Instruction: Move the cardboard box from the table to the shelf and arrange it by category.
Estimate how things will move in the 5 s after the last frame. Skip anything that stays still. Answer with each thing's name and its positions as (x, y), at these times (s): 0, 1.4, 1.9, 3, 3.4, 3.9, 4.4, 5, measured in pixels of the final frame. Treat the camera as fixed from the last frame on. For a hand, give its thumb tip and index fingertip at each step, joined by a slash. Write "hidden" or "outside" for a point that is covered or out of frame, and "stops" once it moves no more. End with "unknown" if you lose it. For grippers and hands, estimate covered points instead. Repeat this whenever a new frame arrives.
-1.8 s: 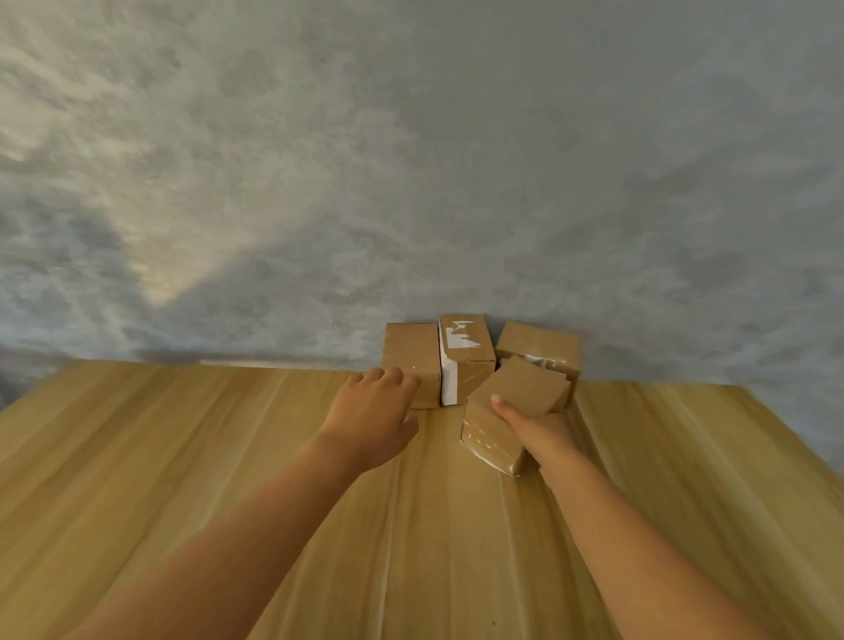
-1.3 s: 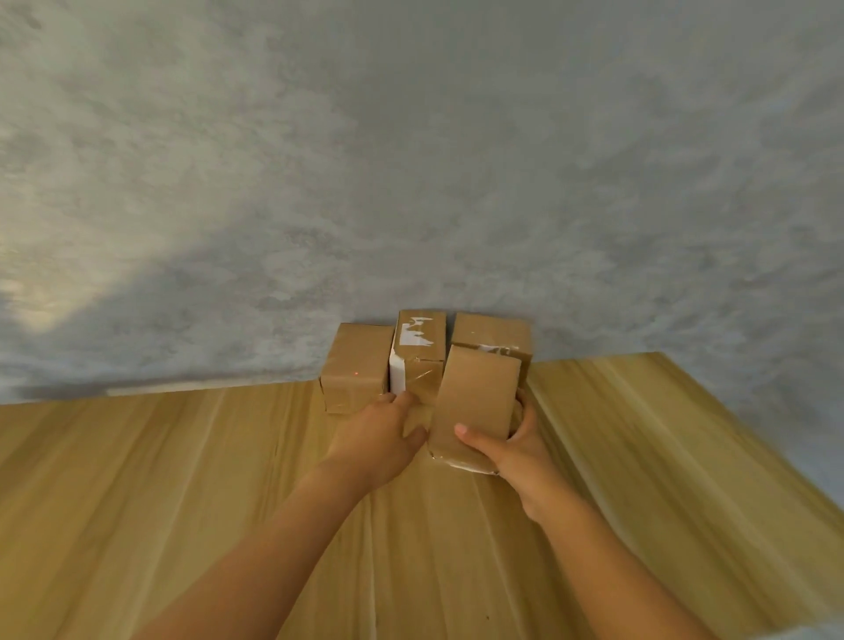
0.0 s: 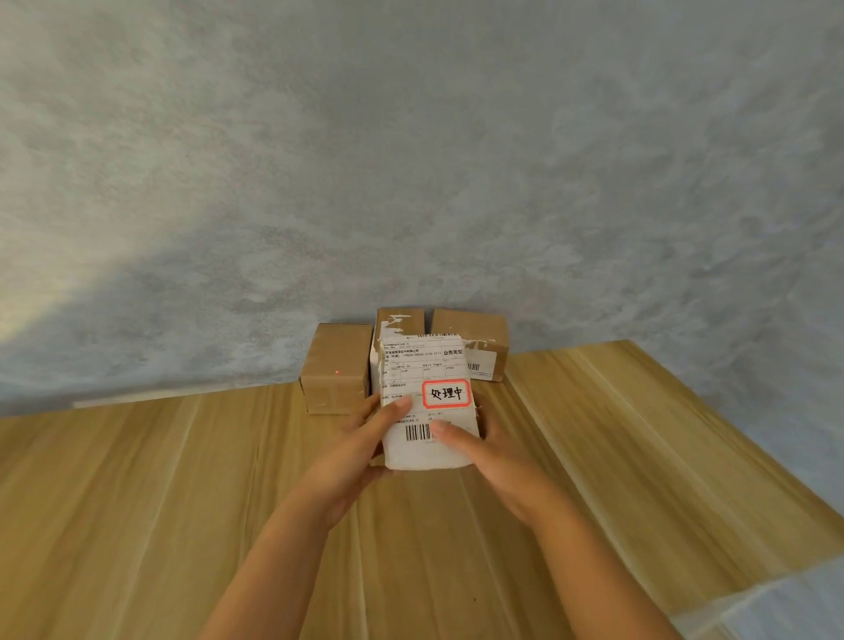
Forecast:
left hand: (412, 402)/(414, 390) outside unknown

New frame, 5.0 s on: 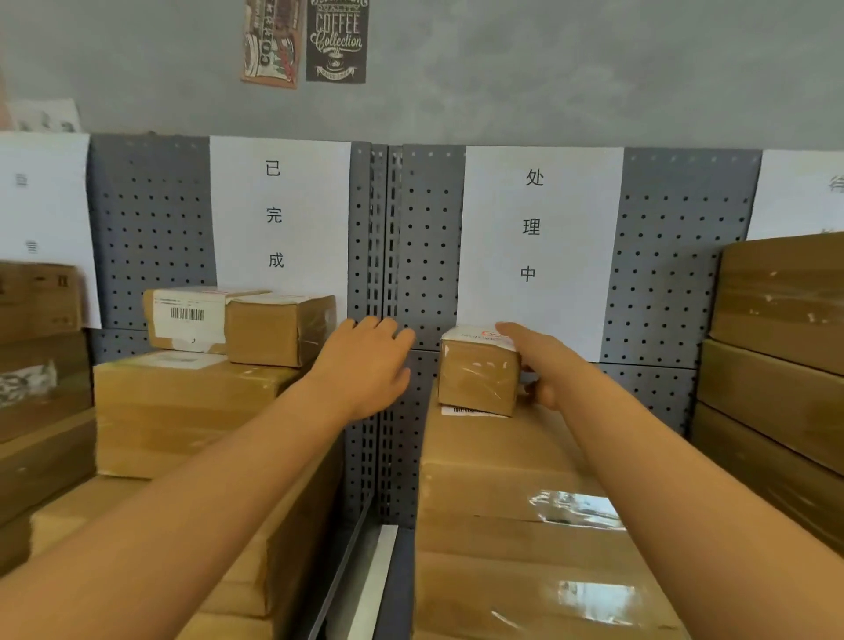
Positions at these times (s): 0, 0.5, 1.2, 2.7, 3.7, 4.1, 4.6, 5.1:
small cardboard box with full-face shipping label: (480, 369) (513, 359) hidden hidden hidden hidden hidden hidden
left hand: (414, 358)/(411, 328) (366, 368)/(359, 339) outside unknown
right hand: (495, 326)/(497, 347) (418, 346)/(418, 301) outside unknown

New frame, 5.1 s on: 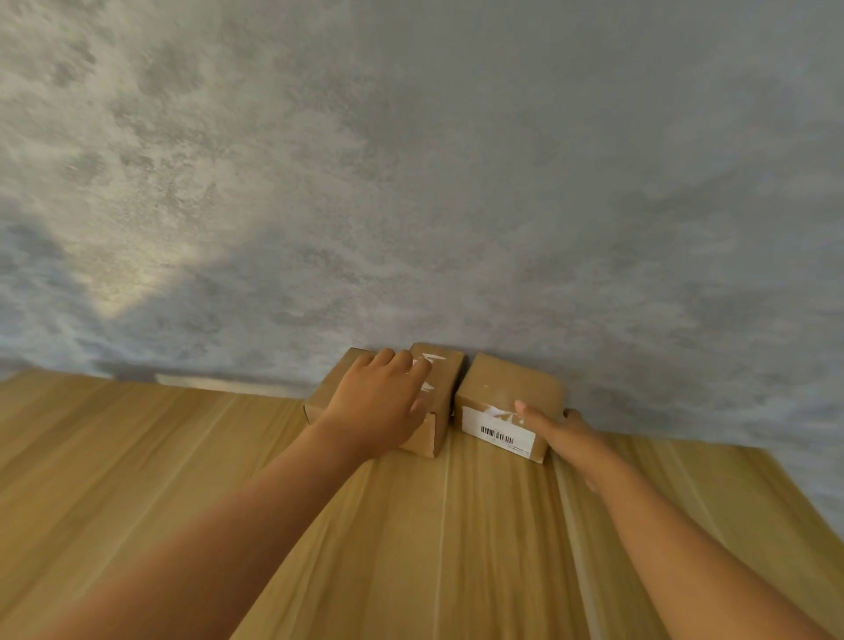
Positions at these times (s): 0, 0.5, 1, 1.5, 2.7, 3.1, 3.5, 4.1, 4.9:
wide cardboard box with wraparound barcode label: (508, 406) (514, 414) (502, 469) (512, 487) (496, 483) (518, 483) (497, 473) (515, 460) hidden
left hand: (424, 387)/(429, 356) (452, 418)/(449, 382) (467, 443)/(461, 445) (476, 514)/(462, 452) (502, 521)/(460, 458) (487, 492)/(459, 476) (475, 455)/(465, 442) (425, 413)/(422, 385) outside
right hand: (514, 404)/(544, 417) (522, 434)/(544, 421) (508, 543)/(561, 447) (552, 494)/(535, 464) (509, 545)/(546, 484) (504, 532)/(576, 475) (538, 467)/(526, 442) (550, 458)/(562, 436) unknown

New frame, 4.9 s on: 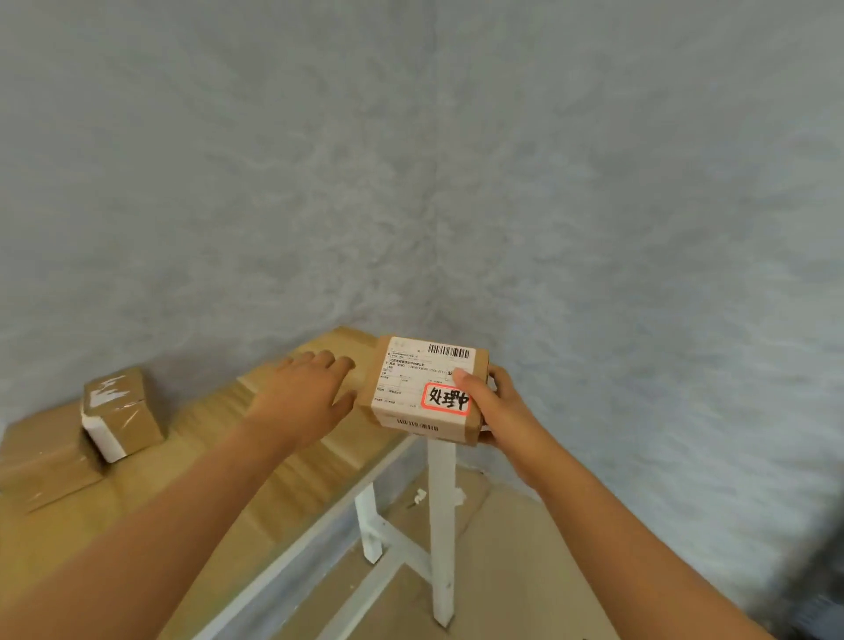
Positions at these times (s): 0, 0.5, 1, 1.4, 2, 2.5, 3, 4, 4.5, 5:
wide cardboard box with wraparound barcode label: (426, 388) outside hidden hidden hidden hidden hidden hidden hidden hidden
left hand: (356, 387)/(352, 358) outside outside outside unknown
right hand: (456, 372)/(465, 365) outside unknown

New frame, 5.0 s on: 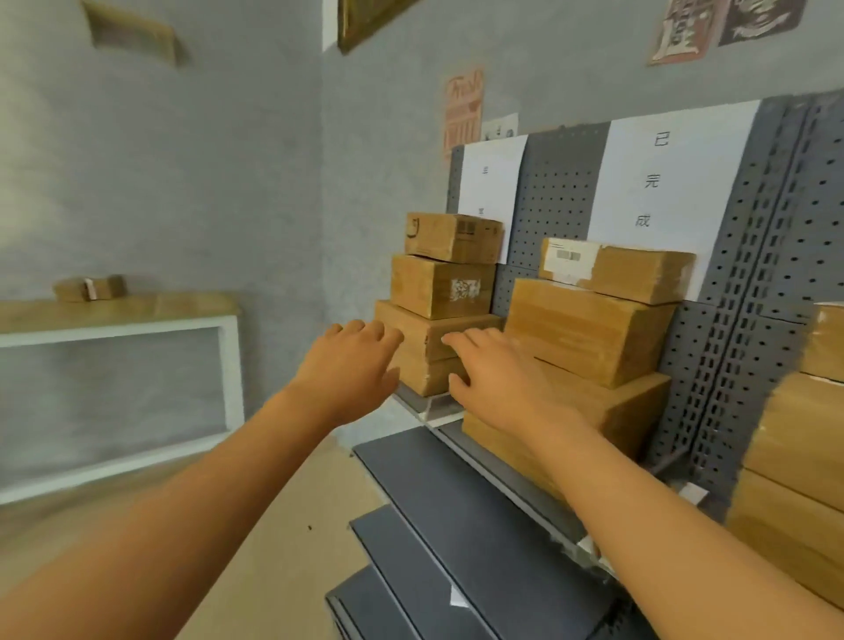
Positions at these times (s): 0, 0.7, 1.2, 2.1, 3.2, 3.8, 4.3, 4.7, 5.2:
small cardboard box with torn label residue: (107, 286) (107, 286) (107, 286) (107, 286) (107, 286) (103, 285) (101, 282) (97, 264) (102, 263)
left hand: (401, 362)/(399, 335) (133, 357)/(134, 338) (105, 320)/(102, 305) (52, 287)/(50, 278) (61, 274)/(62, 269) (66, 279)/(66, 275) (78, 276)/(79, 273) (94, 256)/(86, 262) (103, 257)/(87, 250)
right hand: (452, 369)/(443, 335) (184, 353)/(180, 328) (145, 324)/(139, 306) (74, 293)/(71, 280) (98, 277)/(107, 274) (90, 277)/(110, 286) (91, 278)/(112, 278) (95, 264)/(104, 264) (101, 258)/(114, 261)

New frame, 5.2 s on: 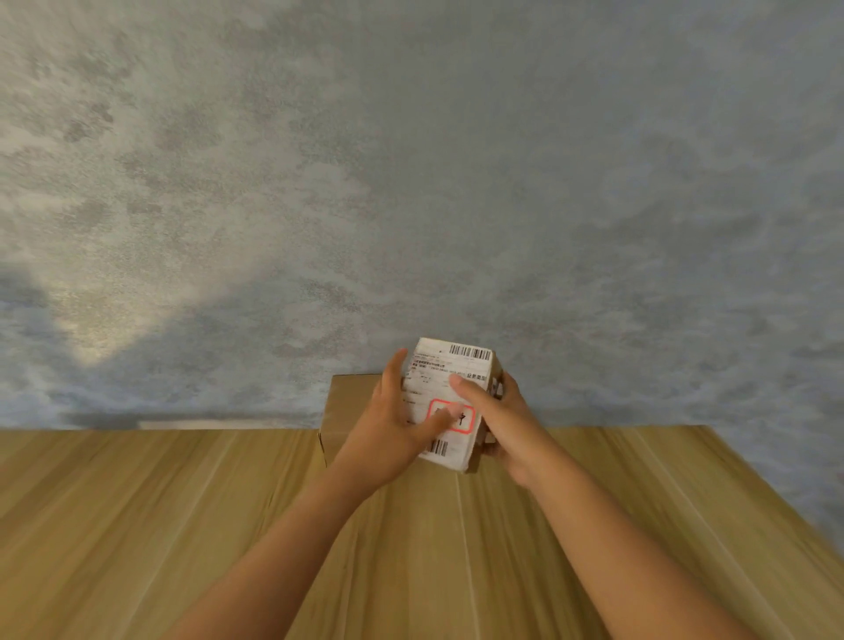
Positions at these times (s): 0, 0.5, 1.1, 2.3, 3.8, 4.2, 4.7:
small cardboard box with torn label residue: (450, 402) (436, 390) (502, 420) hidden hidden hidden hidden
left hand: (465, 406)/(407, 342) (418, 379)/(417, 384) (436, 407)/(423, 395) outside unknown
right hand: (447, 381)/(467, 367) (443, 394)/(446, 373) (489, 451)/(514, 387) unknown

